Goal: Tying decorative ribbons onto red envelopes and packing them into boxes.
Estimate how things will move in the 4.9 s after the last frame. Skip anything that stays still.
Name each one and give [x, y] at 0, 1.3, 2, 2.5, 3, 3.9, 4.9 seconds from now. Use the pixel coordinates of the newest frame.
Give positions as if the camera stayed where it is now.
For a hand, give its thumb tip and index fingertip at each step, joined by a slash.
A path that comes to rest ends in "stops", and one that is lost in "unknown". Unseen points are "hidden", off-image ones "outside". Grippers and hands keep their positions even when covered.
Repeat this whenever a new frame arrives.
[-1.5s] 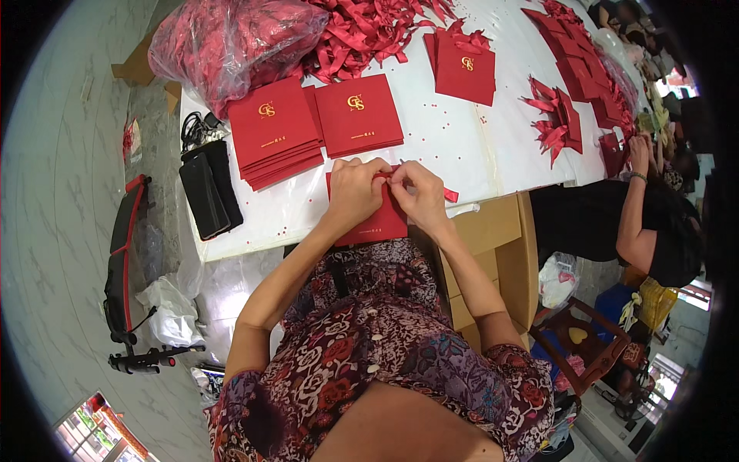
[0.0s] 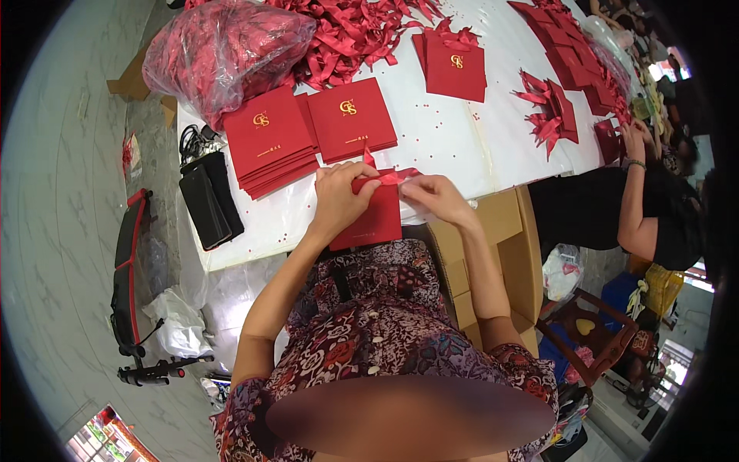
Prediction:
red paper gift bag with gold logo: [365, 211] [367, 213] [390, 208] [388, 209] [395, 210] [385, 218] [387, 218]
red satin ribbon: [391, 177] [384, 187] [415, 172] [415, 172] [414, 175] [403, 215] [406, 203]
left hand: [378, 183]/[373, 177] [367, 191]/[370, 183] [379, 203]/[362, 169] [367, 188]/[368, 175] [373, 185]/[372, 179] [377, 186]/[374, 182] [386, 161]/[383, 155]
right hand: [407, 179]/[408, 188] [377, 200]/[376, 180] [390, 183]/[394, 179] [378, 187]/[385, 187] [379, 188]/[384, 184] [380, 177]/[379, 178] [401, 163]/[405, 161]

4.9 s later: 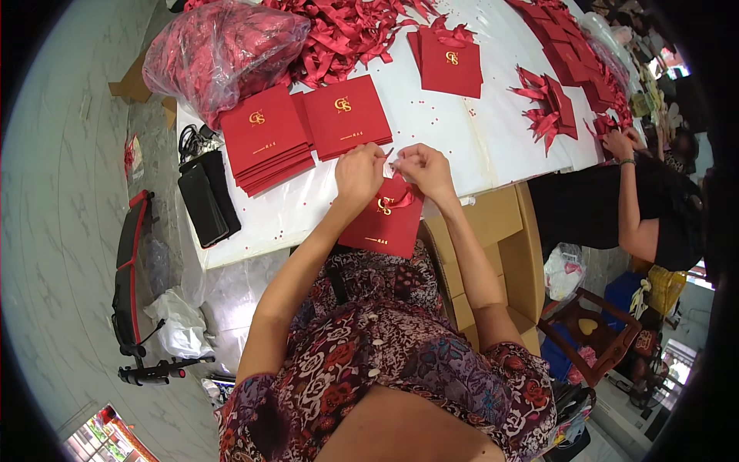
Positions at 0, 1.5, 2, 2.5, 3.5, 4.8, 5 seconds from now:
red paper gift bag with gold logo: [383, 216] [364, 203] [374, 203] [369, 198] [369, 201] stops
red satin ribbon: [400, 200] [382, 140] stops
red satin ribbon: hidden hidden [359, 70] [406, 110] [379, 192] [392, 212] [393, 212]
left hand: [382, 159]/[378, 154] [371, 231]/[383, 199] [383, 238]/[394, 198] [400, 202]/[389, 181] [385, 183]/[386, 179] stops
right hand: [396, 161]/[401, 159] [399, 84]/[401, 85] [356, 71]/[364, 73] [429, 133]/[431, 134] [389, 183]/[391, 174] [399, 183]/[403, 180] [398, 185]/[403, 183]

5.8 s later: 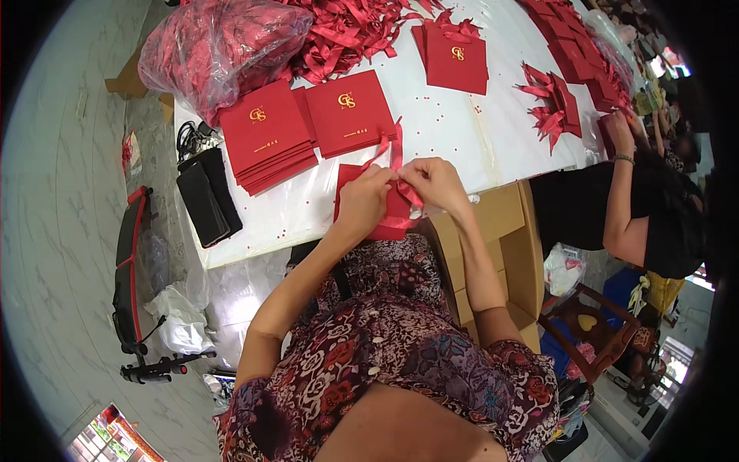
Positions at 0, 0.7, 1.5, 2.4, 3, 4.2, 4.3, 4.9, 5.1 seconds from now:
red paper gift bag with gold logo: [373, 203] [379, 200] [388, 197] [392, 201] [397, 195] [377, 212] stops
red satin ribbon: [408, 200] [398, 148] [430, 181] [433, 184] [425, 166] [402, 214] [402, 214] [407, 166] [409, 157]
left hand: [388, 187]/[393, 177] [369, 160]/[378, 150] [363, 189]/[353, 156] [365, 182]/[366, 173] [362, 183]/[368, 173] [377, 192]/[378, 185] [377, 192]/[377, 184] [373, 167]/[362, 164] [381, 161]/[370, 158]
right hand: [401, 171]/[408, 180] [418, 142]/[421, 143] [381, 180]/[387, 177] [377, 180]/[388, 177] [381, 184]/[386, 181] [377, 177]/[375, 181] [375, 176]/[374, 180] [417, 154]/[426, 161] [403, 163]/[415, 167]

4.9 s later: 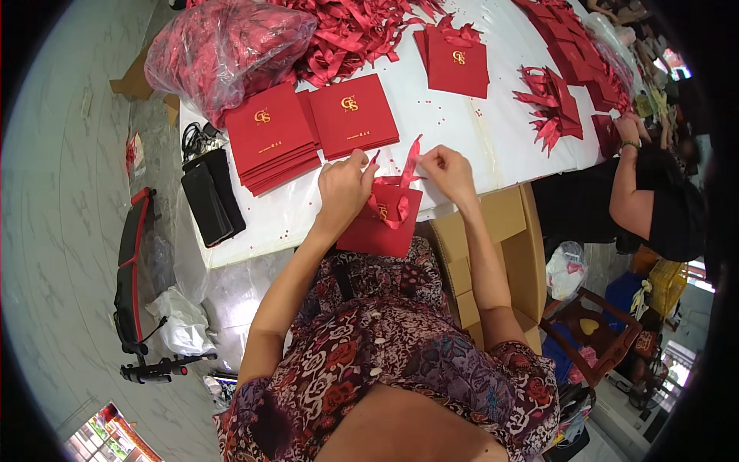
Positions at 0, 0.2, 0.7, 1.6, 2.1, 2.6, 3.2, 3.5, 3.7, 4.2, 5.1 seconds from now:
red paper gift bag with gold logo: [381, 218] [381, 219] [385, 213] [394, 179] [465, 80] [462, 75] stops
red paper gift bag with gold logo: [352, 113] [352, 113] [352, 113] [352, 113] [354, 113] [358, 124] [370, 177] [372, 180] [370, 182] [370, 182] [374, 205]
red satin ribbon: [390, 218] [390, 218] [390, 218] [398, 137] [471, 44] stops
red satin ribbon: [408, 169] [410, 160] [410, 149] [411, 134] [471, 32] hidden hidden hidden hidden hidden hidden
red satin ribbon: hidden hidden hidden hidden hidden hidden [382, 58] [399, 78] [392, 110] [408, 167] [416, 226]
left hand: [374, 169]/[364, 167] [382, 164]/[371, 161] [393, 166]/[390, 161] [388, 185]/[375, 155] [386, 147]/[374, 115] [361, 158]/[370, 132] [373, 214]/[385, 189] [383, 197]/[386, 176] [398, 170]/[403, 152] [406, 196]/[408, 191] [379, 182]/[375, 166]
right hand: [417, 157]/[427, 164] [404, 166]/[416, 169] [400, 157]/[396, 158] [446, 137]/[452, 127] [487, 101]/[489, 95] [428, 76]/[432, 73] [389, 70]/[394, 68] [421, 107]/[427, 106] [421, 151]/[426, 149] [438, 196]/[442, 194] [388, 176]/[398, 172]

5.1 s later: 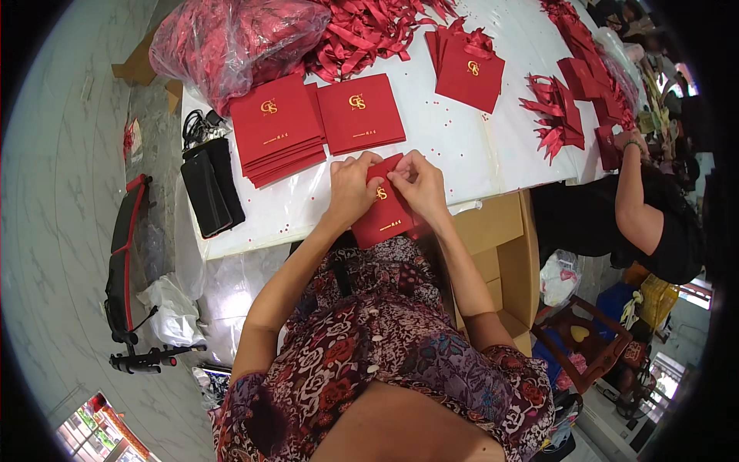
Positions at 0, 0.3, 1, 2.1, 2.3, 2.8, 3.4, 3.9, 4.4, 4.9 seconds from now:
red paper gift bag with gold logo: [376, 202] [377, 203] [375, 208] [368, 208] [365, 206] [372, 197] [372, 197] [379, 196] [393, 197] [395, 200]
red satin ribbon: [417, 225] [416, 222] [414, 221] [394, 197] [391, 193] [395, 182] [413, 169] [419, 161] [428, 166] [434, 174]
left hand: [382, 180]/[379, 163] [380, 179]/[381, 165] [376, 184]/[380, 171] [389, 187]/[381, 179] [383, 177]/[373, 171] [400, 199]/[401, 197] [371, 191]/[378, 202] [360, 201]/[347, 176] [373, 188]/[365, 159] [376, 190]/[377, 164]
right hand: [391, 174]/[402, 171] [391, 174]/[404, 174] [391, 178]/[402, 179] [408, 153]/[410, 158] [405, 188]/[411, 188] [397, 167]/[401, 177] [371, 204]/[372, 188] [387, 187]/[389, 181] [383, 175]/[387, 171] [387, 178]/[390, 173]

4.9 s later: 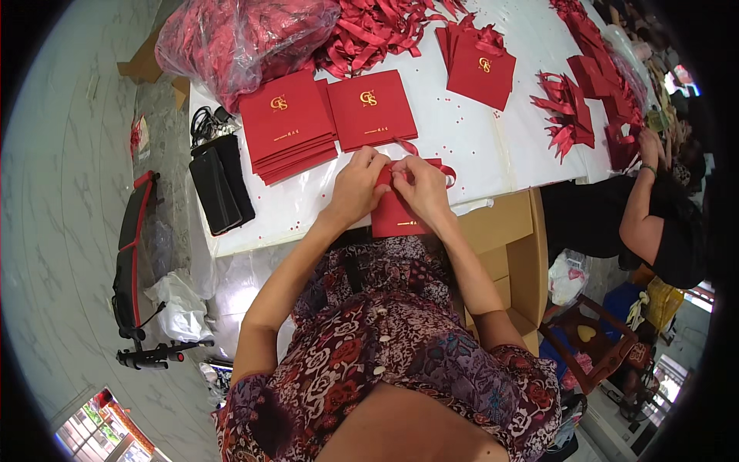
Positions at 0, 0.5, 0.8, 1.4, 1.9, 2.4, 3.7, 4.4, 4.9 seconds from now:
red paper gift bag with gold logo: [405, 198] [404, 205] [409, 198] [405, 199] [394, 211] [393, 218] [393, 191] [388, 194] [388, 199]
red satin ribbon: [445, 171] [441, 180] [433, 174] [405, 156] [416, 223] [391, 209] [427, 178] [401, 129] [401, 129]
left hand: [386, 188]/[388, 161] [383, 180]/[385, 175] [378, 178]/[380, 172] [387, 177]/[379, 170] [393, 188]/[393, 184] [378, 178]/[371, 177] [395, 212]/[384, 170] [387, 221]/[402, 187] [401, 237]/[408, 194]
right hand: [397, 176]/[400, 170] [392, 183]/[395, 179] [389, 183]/[393, 181] [398, 179]/[398, 171] [391, 176]/[387, 180] [409, 140]/[413, 143] [440, 128]/[430, 130] [434, 78]/[432, 76] [418, 66]/[424, 65]

